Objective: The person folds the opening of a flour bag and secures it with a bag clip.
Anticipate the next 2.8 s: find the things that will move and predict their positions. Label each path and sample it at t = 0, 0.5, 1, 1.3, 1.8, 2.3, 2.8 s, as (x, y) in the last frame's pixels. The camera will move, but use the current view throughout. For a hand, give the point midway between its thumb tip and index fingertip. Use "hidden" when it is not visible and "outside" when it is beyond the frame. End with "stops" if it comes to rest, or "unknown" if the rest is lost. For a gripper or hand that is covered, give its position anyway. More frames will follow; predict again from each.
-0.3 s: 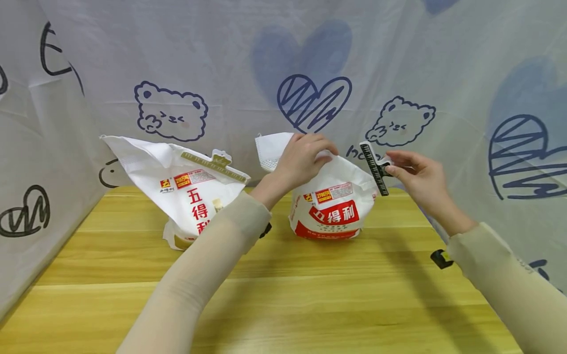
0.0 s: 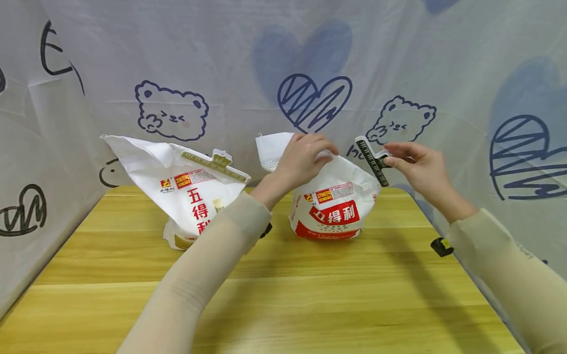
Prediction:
black bag clip: (373, 162) (366, 161) (359, 164) (357, 169) stops
right hand: (377, 154) (370, 152) (363, 155) (360, 159) (358, 163) (354, 162) (354, 157)

